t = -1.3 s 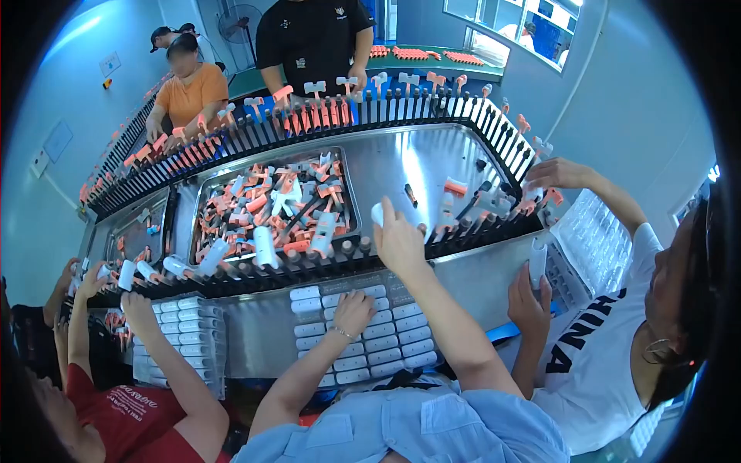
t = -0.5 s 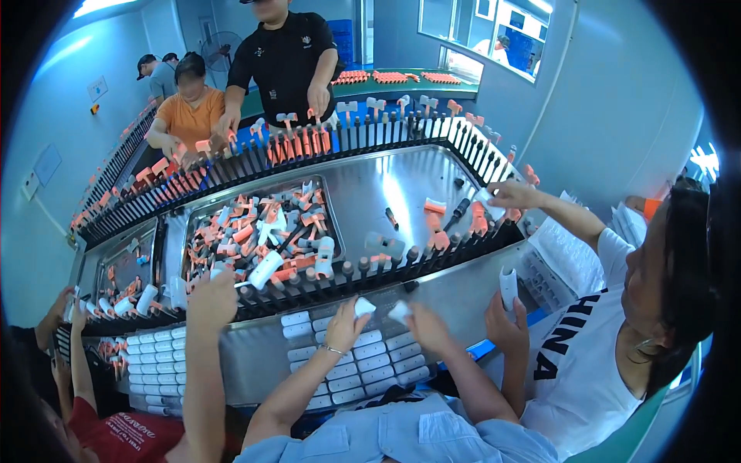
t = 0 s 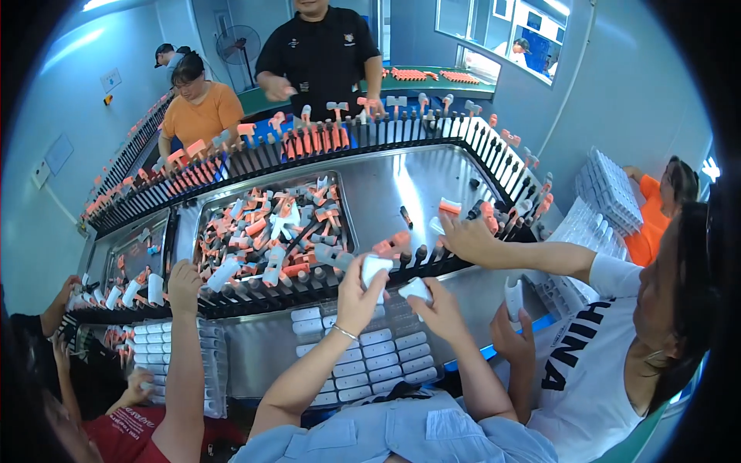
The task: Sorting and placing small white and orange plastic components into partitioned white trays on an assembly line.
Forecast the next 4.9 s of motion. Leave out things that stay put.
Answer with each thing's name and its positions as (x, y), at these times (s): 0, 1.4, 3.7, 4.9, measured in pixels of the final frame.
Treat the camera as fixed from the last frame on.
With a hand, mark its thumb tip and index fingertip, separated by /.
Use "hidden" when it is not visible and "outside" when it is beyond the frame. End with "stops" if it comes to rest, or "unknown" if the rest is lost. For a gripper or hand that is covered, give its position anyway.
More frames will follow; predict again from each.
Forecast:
white plastic shell: (374, 272) (279, 256) hidden hidden
white plastic shell: (416, 291) (381, 224) hidden hidden
white plastic shell: hidden (341, 311) (356, 313) (445, 257)
left hand: (384, 273)/(374, 258) (361, 310)/(361, 304) (361, 315)/(354, 306) (445, 264)/(431, 244)
right hand: (412, 298)/(421, 283) (381, 231)/(390, 213) (391, 323)/(391, 315) (430, 336)/(430, 334)

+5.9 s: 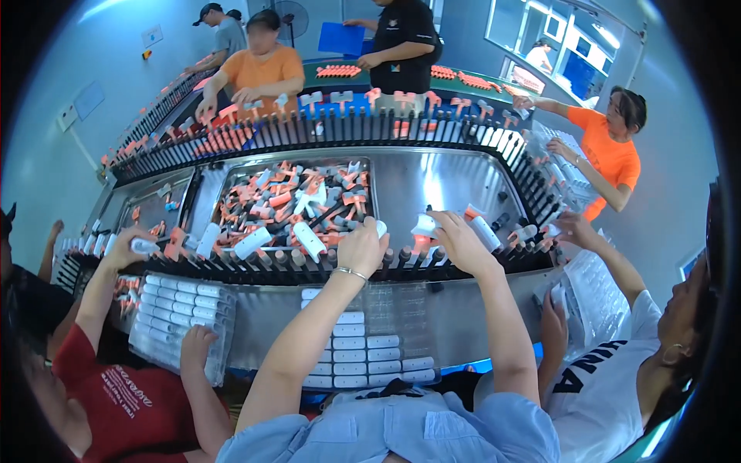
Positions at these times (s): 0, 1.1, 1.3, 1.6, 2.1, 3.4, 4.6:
white plastic shell: (379, 229) (362, 236) (362, 236) (362, 236) (362, 236) hidden hidden
white plastic shell: (350, 317) (358, 313) (360, 310) (383, 317) (375, 316) (452, 239) (316, 240)
white plastic shell: (383, 341) (380, 340) (394, 323) (457, 294) (553, 241) hidden hidden
white plastic shell: hidden hidden hidden hidden (423, 368) (417, 368) (469, 282)
left hand: (384, 237)/(369, 230) (360, 317)/(357, 307) (364, 307)/(356, 298) (390, 323)/(383, 309) (379, 312)/(371, 303) (449, 247)/(463, 231) (324, 247)/(312, 232)
right hand: (439, 232)/(431, 214) (383, 347)/(387, 335) (403, 324)/(404, 317) (454, 297)/(453, 291) (546, 243)/(557, 237) (423, 371)/(416, 362) (475, 286)/(477, 267)

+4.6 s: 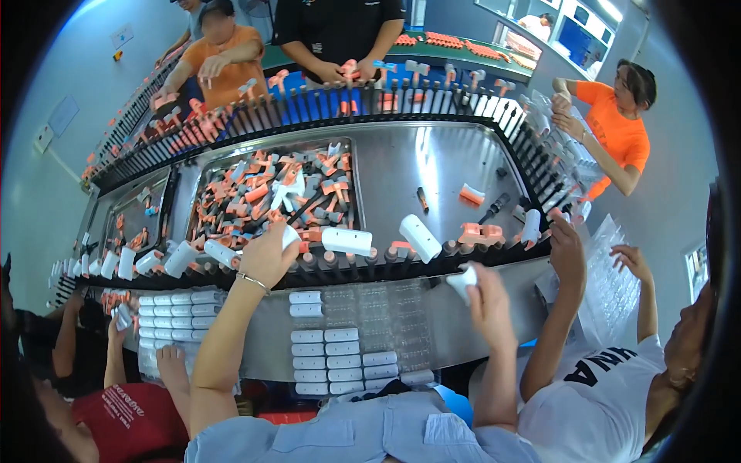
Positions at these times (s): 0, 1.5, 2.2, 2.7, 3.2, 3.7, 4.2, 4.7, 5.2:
white plastic shell: (463, 284) (457, 322) (425, 312) (442, 290) (483, 250) (412, 242) stops
white plastic shell: (342, 335) (342, 335) (357, 316) (349, 314) (337, 314) (327, 311) (351, 319) (474, 283) (478, 224)
white plastic shell: hidden hidden hidden hidden (374, 373) (374, 373) (373, 370) (389, 354) (461, 328)
left hand: (296, 245)/(283, 228) (326, 337)/(328, 329) (350, 326)/(346, 315) (346, 316)/(343, 311) (332, 311)/(336, 308) (325, 304)/(328, 304) (355, 315)/(357, 314) (487, 281)/(483, 273) (487, 236)/(480, 217)
right hand: (469, 289)/(473, 266) (452, 321)/(454, 304) (414, 321)/(428, 300) (426, 299)/(446, 276) (479, 256)/(489, 231) (363, 346)/(368, 341) (380, 373)/(382, 370) (393, 364)/(400, 353) (457, 338)/(468, 321)

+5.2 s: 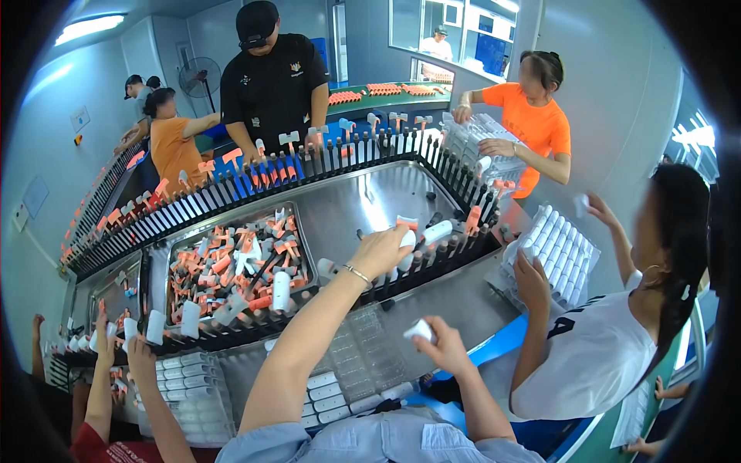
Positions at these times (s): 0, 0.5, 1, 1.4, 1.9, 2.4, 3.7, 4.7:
white plastic shell: (406, 241) (352, 267) (285, 281) (230, 308) (230, 308) hidden hidden hidden
white plastic shell: (419, 332) (442, 236) (387, 252) (342, 272) (342, 272) (342, 272) hidden hidden
white plastic shell: hidden (289, 381) (289, 381) (285, 378) (290, 364) (331, 358) (339, 355) (326, 359)
white plastic shell: hidden (319, 380) (319, 380) (315, 383) (339, 356) (365, 349) (473, 249) (360, 260)
left hand: (413, 248)/(404, 234) (357, 273)/(343, 263) (286, 287)/(268, 273) (293, 379)/(290, 374) (291, 360)/(287, 354) (339, 359)/(328, 350) (348, 357)/(335, 351) (341, 361)/(330, 353)
right hand: (414, 339)/(421, 323) (438, 246)/(434, 224) (383, 264)/(387, 239) (323, 382)/(323, 378) (345, 350)/(345, 346) (362, 352)/(371, 345) (473, 250)/(484, 238) (373, 274)/(374, 248)

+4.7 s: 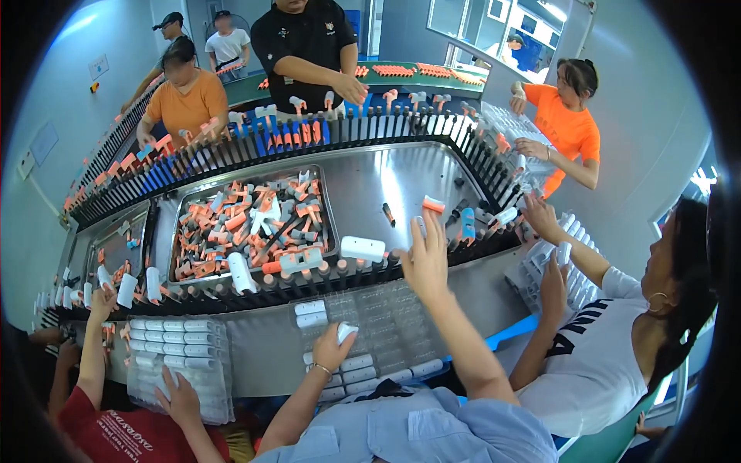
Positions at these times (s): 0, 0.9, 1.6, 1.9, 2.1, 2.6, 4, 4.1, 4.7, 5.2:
white plastic shell: (346, 333) (357, 249) (214, 278) (214, 278) (214, 278) (214, 278) hidden hidden hidden hidden
white plastic shell: (419, 228) (171, 288) (171, 288) (171, 288) (171, 288) hidden hidden hidden hidden hidden
white plastic shell: (396, 377) (388, 377) (433, 311) (502, 244) (500, 226) (439, 221) (358, 243) (359, 245) (367, 300) (372, 330)
white plastic shell: hidden (309, 309) (309, 309) (309, 309) (309, 309) (318, 307) (301, 300) (296, 301) (351, 281) (398, 260)
left hand: (354, 336)/(342, 327) (370, 243)/(352, 238) (299, 316)/(282, 302) (323, 345)/(320, 332) (321, 343)/(319, 328) (322, 319)/(318, 303) (309, 295)/(299, 285) (301, 296)/(293, 289) (354, 277)/(346, 260) (404, 257)/(396, 245)
right hand: (407, 249)/(414, 221) (395, 383)/(393, 370) (437, 306)/(424, 303) (495, 245)/(498, 237) (499, 237)/(499, 214) (439, 235)/(442, 204) (366, 255)/(366, 238) (357, 269)/(357, 254) (309, 319)/(302, 304) (370, 335)/(378, 324)

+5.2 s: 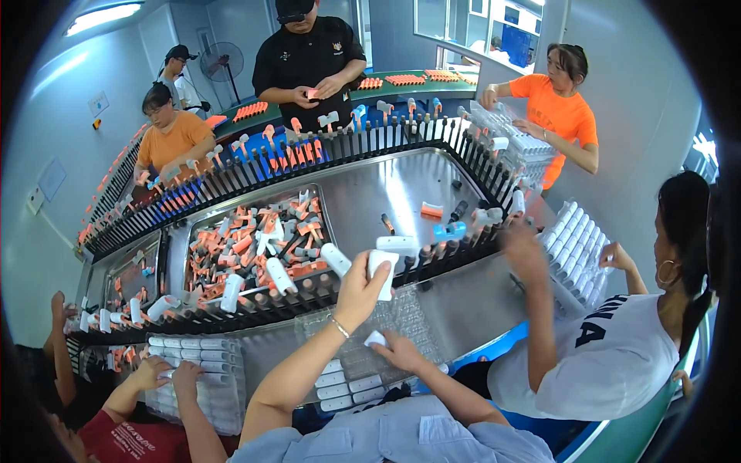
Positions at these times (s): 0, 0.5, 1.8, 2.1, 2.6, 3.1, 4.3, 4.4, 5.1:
white plastic shell: (375, 340) (373, 343) (284, 268) (260, 282) (260, 282) (260, 282) hidden hidden hidden
white plastic shell: (382, 272) (391, 237) hidden hidden hidden hidden hidden hidden hidden
white plastic shell: hidden (327, 367) (327, 367) (326, 365) (341, 329) (243, 265) hidden hidden hidden
white plastic shell: hidden hidden (326, 378) (326, 378) (338, 377) (335, 366) (325, 250) (311, 249) (231, 290)
white plastic shell: hidden hidden hidden hidden (371, 380) (371, 380) (368, 382) (366, 381) (334, 263)
left hand: (390, 267)/(384, 257) (394, 233)/(380, 228) (249, 269)/(235, 271) (238, 313)/(222, 306) (331, 382)/(331, 371) (334, 379)/(327, 367) (332, 255)/(315, 255) (322, 256)/(306, 255) (337, 394)/(334, 384)
right hand: (372, 345)/(380, 334) (370, 350)/(377, 337) (284, 279)/(279, 253) (324, 365)/(325, 359) (341, 329)/(340, 318) (241, 277)/(250, 263) (368, 382)/(368, 378) (365, 382)/(366, 378) (341, 269)/(327, 253)

